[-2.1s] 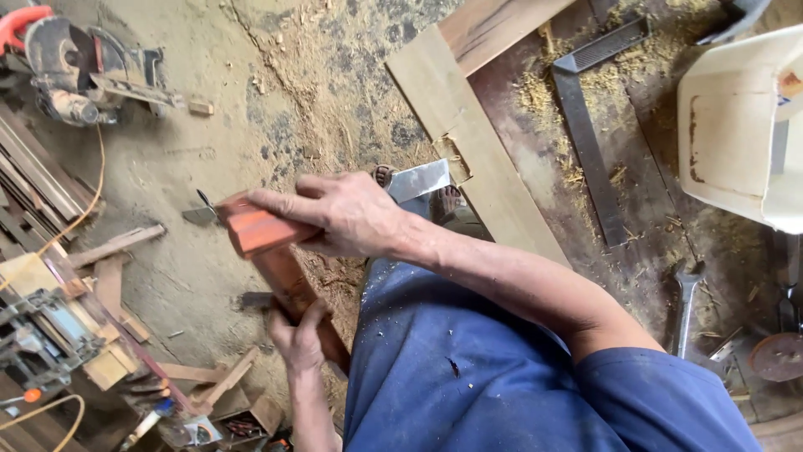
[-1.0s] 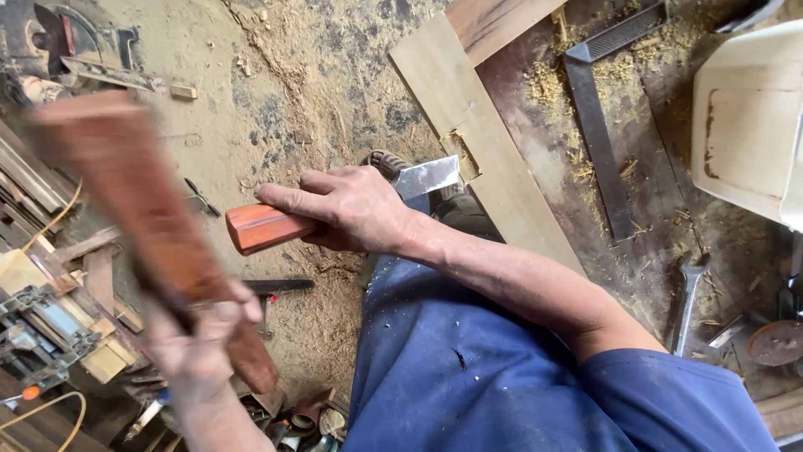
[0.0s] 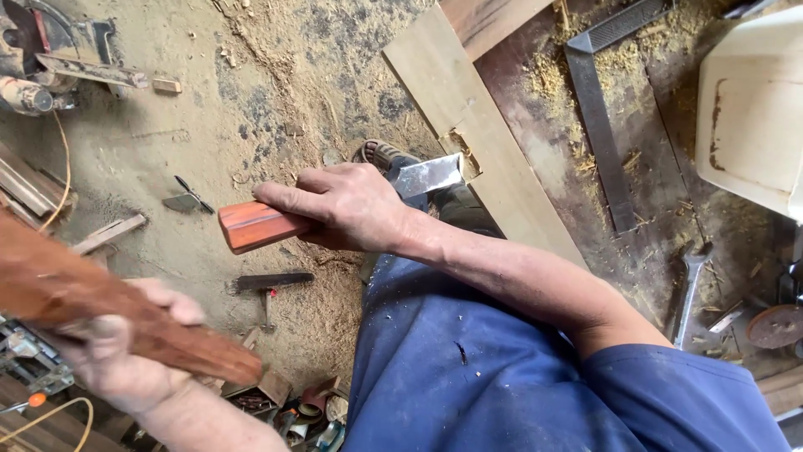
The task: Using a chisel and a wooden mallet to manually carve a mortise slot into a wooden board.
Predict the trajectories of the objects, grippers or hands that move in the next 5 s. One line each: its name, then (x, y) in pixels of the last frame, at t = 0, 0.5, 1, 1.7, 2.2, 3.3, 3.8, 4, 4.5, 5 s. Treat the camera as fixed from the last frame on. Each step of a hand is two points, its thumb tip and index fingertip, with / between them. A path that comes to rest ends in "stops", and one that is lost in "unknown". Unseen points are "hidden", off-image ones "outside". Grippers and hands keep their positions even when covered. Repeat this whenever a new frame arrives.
wide chisel with red wooden handle: (340, 201) (343, 207) (343, 190) (348, 195) (348, 192) (364, 82) (373, 82) (379, 76) (386, 73) (402, 71)
reddish wooden club mallet: (100, 301) (142, 237) (111, 280) (126, 323) (131, 251) outside outside outside outside outside
left hand: (83, 345)/(134, 291) (176, 320)/(161, 274) (186, 325)/(97, 288) (112, 333)/(77, 298) (220, 295)/(184, 263) (1, 30)/(27, 15) (88, 9)/outside (117, 2)/(134, 20) outside (142, 19)/outside
right hand: (299, 220)/(263, 189) (302, 230)/(270, 194) (297, 196)/(266, 165) (300, 202)/(271, 177) (299, 199)/(273, 168) (322, 52)/outside (327, 39)/outside (332, 34)/outside (337, 24)/outside (367, 35)/outside

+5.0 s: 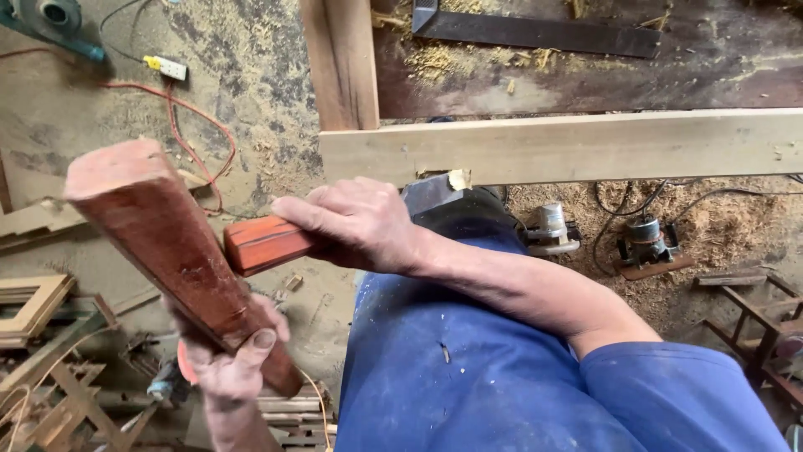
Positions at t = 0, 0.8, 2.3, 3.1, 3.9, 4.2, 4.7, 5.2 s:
wide chisel with red wooden handle: (341, 217) (355, 216) (444, 260) (493, 275) (519, 236) (560, 150) (529, 255) (463, 357)
reddish wooden club mallet: (186, 261) (202, 262) (254, 289) (240, 293) outside (129, 406) (351, 336) (405, 366)
left hand: (225, 348)/(161, 312) (265, 317)/(232, 282) (301, 327)/(228, 288) (299, 340)/(218, 300) outside (313, 432)/outside (373, 339)/(369, 348) (442, 383)/(447, 375)
right hand: (305, 225)/(286, 205) (298, 226)/(286, 204) (421, 308)/(404, 232) (473, 282)/(474, 259) (493, 266)/(511, 235) (536, 142)/(551, 117) (495, 287)/(475, 274) (469, 399)/(444, 421)

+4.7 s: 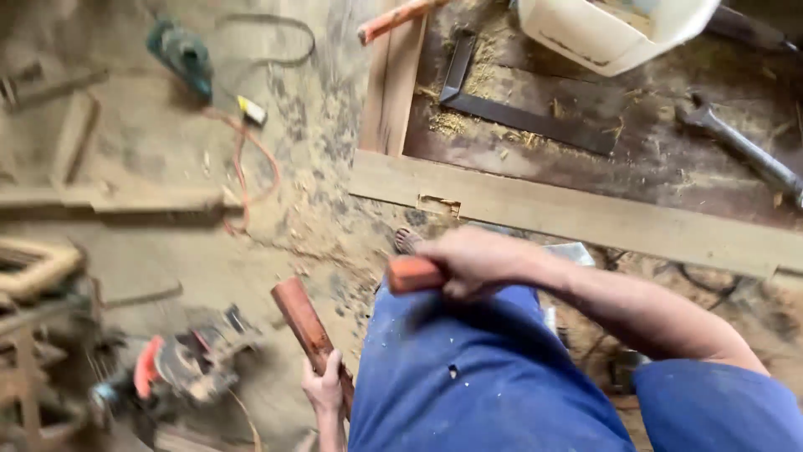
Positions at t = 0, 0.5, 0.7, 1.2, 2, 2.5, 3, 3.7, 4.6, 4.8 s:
wide chisel with red wooden handle: (483, 265) (408, 324) (429, 337) (446, 307) (493, 249) (488, 243) (502, 237) (496, 236) (507, 231) (505, 228)
reddish wooden club mallet: (316, 342) (358, 381) (398, 394) (455, 421) (485, 385) (596, 339) (627, 332) (599, 384) (668, 293) (612, 292)
left hand: (336, 351)/(329, 360) (387, 405)/(395, 404) (422, 407)/(424, 405) (492, 407)/(465, 411) (541, 388)/(513, 397) (604, 379)/(544, 357) (639, 353)/(590, 337) (644, 323)/(617, 321) (705, 292)/(689, 258) (680, 269)/(608, 278)
right hand: (451, 286)/(437, 273) (403, 366)/(376, 373) (438, 396)/(402, 415) (455, 370)/(439, 366) (529, 304)/(531, 296) (557, 302)/(540, 304) (544, 279)/(538, 263) (538, 276)/(530, 255) (558, 265)/(537, 249) (548, 265)/(528, 247)

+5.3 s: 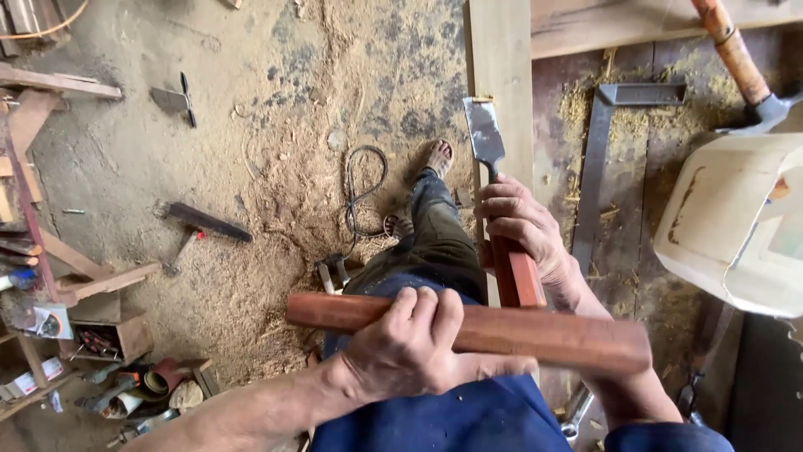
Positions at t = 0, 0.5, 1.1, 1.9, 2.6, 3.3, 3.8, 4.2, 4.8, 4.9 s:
wide chisel with red wooden handle: (502, 205) (508, 219) (506, 212) (504, 212) (495, 217) (503, 216) (496, 209) (574, 191) (595, 50) (581, 45)
reddish wooden club mallet: (474, 329) (500, 379) (428, 386) (494, 338) (464, 340) (490, 396) (499, 363) (486, 365) (286, 208) (282, 204)
left hand: (506, 366)/(541, 362) (483, 400)/(454, 338) (500, 391)/(490, 387) (527, 370)/(542, 352) (544, 381)/(475, 312) (528, 427)/(513, 373) (532, 393)/(538, 368) (468, 381)/(462, 345) (308, 264)/(252, 215) (309, 263)/(251, 211)
right hand: (477, 254)/(490, 231) (479, 249)/(489, 243) (476, 235)/(486, 235) (476, 247)/(484, 236) (472, 254)/(479, 246) (472, 257)/(482, 235) (471, 249)/(481, 232) (560, 175)/(560, 174) (520, 39)/(563, 11) (516, 39)/outside

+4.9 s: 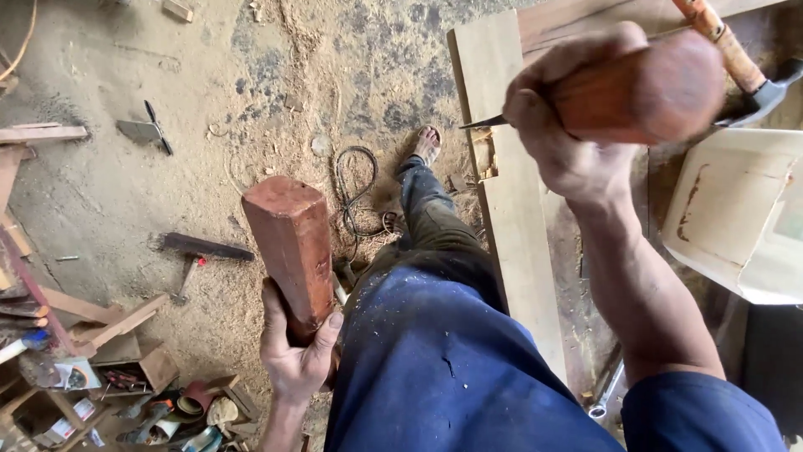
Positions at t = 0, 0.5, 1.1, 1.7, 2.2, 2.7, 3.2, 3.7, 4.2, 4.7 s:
wide chisel with red wooden handle: (592, 103) (567, 108) (555, 91) (719, 165) (353, 206) (352, 167) (362, 174) (350, 136) (358, 157) (361, 163)
reddish wooden club mallet: (296, 266) (280, 257) (141, 357) (299, 167) (243, 281) (233, 236) (168, 204) (137, 188) (170, 150) (155, 154)
left hand: (333, 318)/(268, 282) (323, 310)/(253, 272) (206, 431)/(223, 328) (330, 304)/(221, 214) (276, 293)/(207, 254) (267, 263)/(193, 216) (232, 247)/(144, 189) (208, 242)/(97, 184) (250, 229)/(149, 149) (231, 234)/(95, 120)
right hand: (521, 94)/(559, 57) (496, 98)/(531, 79) (506, 87)/(518, 121) (628, 168)/(638, 158) (280, 233)/(249, 201) (297, 176)/(261, 135) (305, 164)/(270, 153) (271, 158)/(273, 79) (306, 156)/(275, 124) (318, 158)/(280, 129)

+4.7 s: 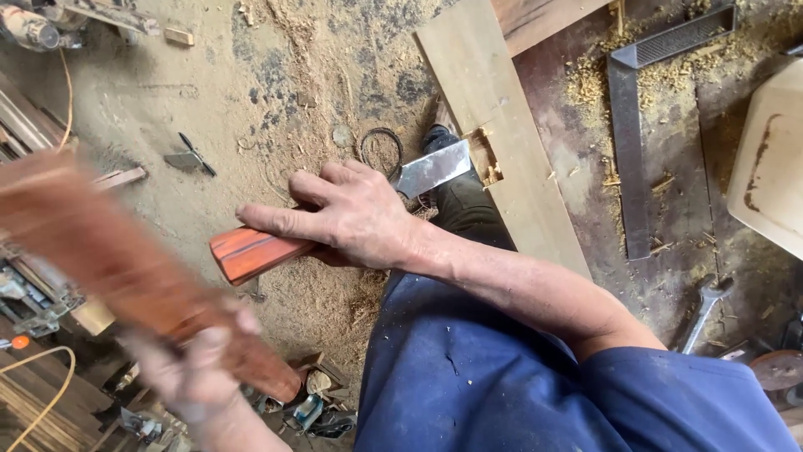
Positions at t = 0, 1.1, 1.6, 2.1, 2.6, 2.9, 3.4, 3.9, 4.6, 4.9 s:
wide chisel with red wooden handle: (343, 210) (350, 206) (354, 217) (379, 248) (404, 280) (404, 284) (386, 273) (384, 265) (366, 260) (362, 262)
reddish wooden club mallet: (141, 276) (204, 260) (190, 297) (217, 311) (244, 343) (245, 373) (231, 396) (269, 342) (237, 327) (223, 380)
left hand: (222, 336)/(87, 255) (252, 303)/(184, 252) (238, 330)/(167, 293) (262, 342)/(193, 306) (288, 370)/(225, 333) (307, 406)/(236, 369) (322, 420)/(242, 387) (329, 378)/(244, 355) (300, 352)/(274, 343) (221, 396)/(250, 389)
right hand: (302, 213)/(249, 209) (297, 215)/(258, 201) (317, 235)/(259, 224) (337, 280)/(293, 278) (370, 327)/(336, 331) (374, 321)/(332, 329) (358, 301)/(318, 304) (351, 306)/(313, 289) (337, 274)/(301, 271) (330, 285)/(301, 272)

